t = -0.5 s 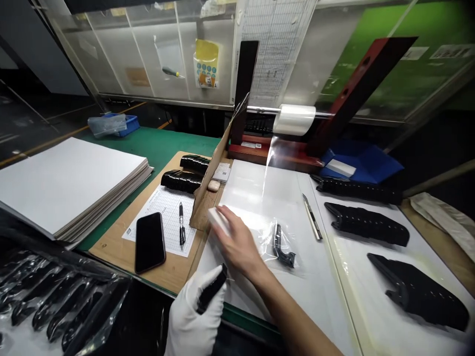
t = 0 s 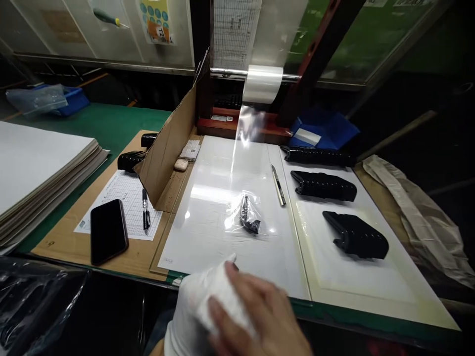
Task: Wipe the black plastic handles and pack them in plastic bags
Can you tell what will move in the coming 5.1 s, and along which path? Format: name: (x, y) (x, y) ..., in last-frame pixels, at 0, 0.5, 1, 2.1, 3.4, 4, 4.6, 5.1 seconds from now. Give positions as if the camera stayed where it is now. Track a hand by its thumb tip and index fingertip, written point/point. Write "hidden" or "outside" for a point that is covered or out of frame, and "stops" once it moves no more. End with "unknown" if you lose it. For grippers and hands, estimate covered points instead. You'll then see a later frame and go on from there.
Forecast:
white sponge block: (229, 300) (210, 317) (215, 304) (217, 280) hidden (244, 271) (240, 267) (240, 267)
black plastic handle: (235, 269) (226, 273) (219, 276) hidden (219, 297) (220, 269) (220, 293) (216, 297)
right hand: (236, 294)/(223, 274) (222, 307)/(208, 293) (222, 298)/(210, 285) (229, 291)/(207, 278) unknown

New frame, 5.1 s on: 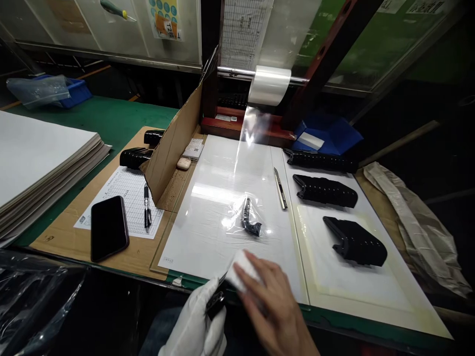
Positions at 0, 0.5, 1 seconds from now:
white sponge block: (242, 271) (279, 312) (213, 302)
black plastic handle: (217, 301) (236, 294) hidden
left hand: (223, 288)/(227, 287) (239, 314)/(244, 299) unknown
right hand: (251, 290)/(235, 266) (285, 288)/(261, 270) (227, 305)/(217, 281)

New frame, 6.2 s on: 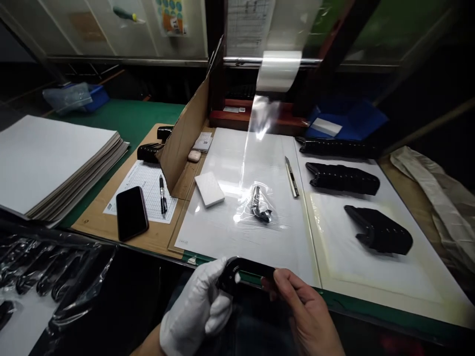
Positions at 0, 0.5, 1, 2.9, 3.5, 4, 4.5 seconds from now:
white sponge block: (209, 189) (209, 189) (209, 189) (222, 278) (244, 245) (245, 243) (226, 266)
black plastic handle: (246, 268) (216, 285) (213, 270) (227, 257) (216, 273) (217, 270) hidden
left hand: (226, 253)/(235, 289) (205, 273)/(193, 238) (200, 263)/(196, 236) (218, 283)/(218, 262) (216, 282)/(218, 261) (217, 275)/(219, 259) unknown
right hand: (275, 272)/(268, 279) (246, 277)/(249, 271) unknown

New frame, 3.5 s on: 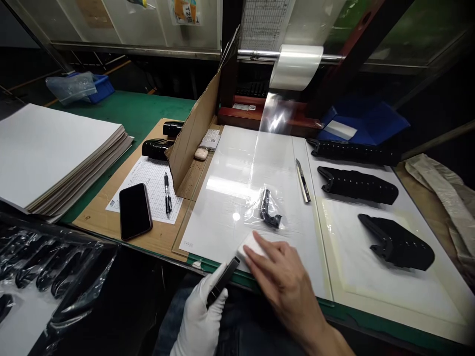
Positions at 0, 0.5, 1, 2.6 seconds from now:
white sponge block: (252, 252) (253, 250) (232, 273) (266, 293)
black plastic handle: (223, 281) (224, 278) hidden (238, 287)
right hand: (245, 276)/(233, 263) (250, 265)/(239, 249) (247, 284)/(225, 272) (271, 301)/(253, 279)

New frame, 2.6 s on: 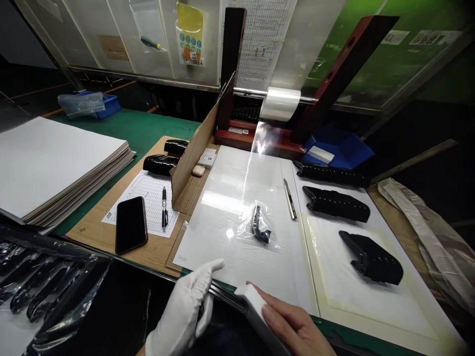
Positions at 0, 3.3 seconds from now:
white sponge block: (255, 305) (214, 288)
left hand: (225, 273)/(233, 272) (222, 286)/(231, 287)
right hand: (258, 308)/(243, 289) (225, 294)/(213, 273)

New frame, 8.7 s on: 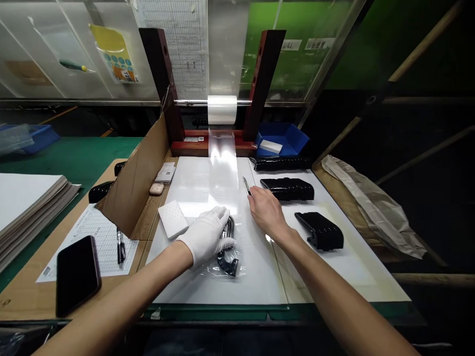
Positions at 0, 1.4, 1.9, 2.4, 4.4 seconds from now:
left hand: (235, 242)/(231, 223) (215, 185)/(214, 177) unknown
right hand: (245, 198)/(247, 193) (250, 187)/(247, 183) (236, 199)/(237, 202) (250, 257)/(240, 261) unknown

